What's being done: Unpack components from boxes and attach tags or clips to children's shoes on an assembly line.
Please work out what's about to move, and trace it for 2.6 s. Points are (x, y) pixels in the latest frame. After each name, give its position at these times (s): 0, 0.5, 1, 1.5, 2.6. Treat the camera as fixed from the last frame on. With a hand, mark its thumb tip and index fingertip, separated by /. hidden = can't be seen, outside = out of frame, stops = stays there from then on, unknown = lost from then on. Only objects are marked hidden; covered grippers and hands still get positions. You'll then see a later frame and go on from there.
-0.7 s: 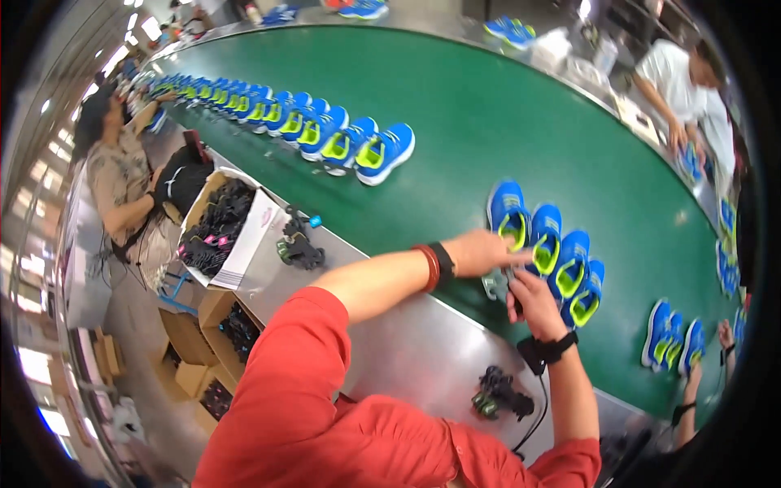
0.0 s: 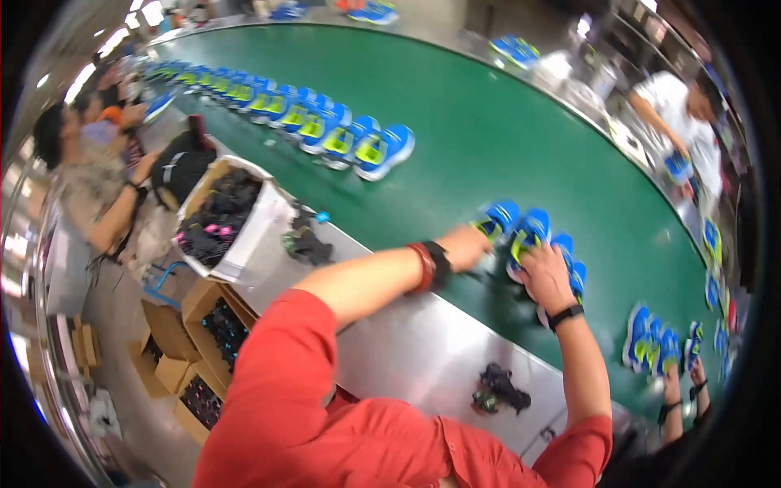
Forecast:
blue children's sneaker with lime lining: (494, 223) (483, 214) (473, 208) (464, 194) (527, 231)
blue children's sneaker with lime lining: (528, 242) (531, 228) (531, 225) (504, 213) (549, 250)
small grey tag with cord: (486, 264) (490, 249) (485, 244) (476, 248) (476, 248)
left hand: (473, 253)/(488, 251) (466, 248)/(474, 244) (458, 245)/(463, 241) (450, 239)/(475, 235) (597, 297)/(618, 273)
right hand: (518, 273)/(523, 265) (506, 265)/(513, 257) (501, 255)/(508, 253) (502, 259)/(500, 231) (522, 392)/(544, 360)

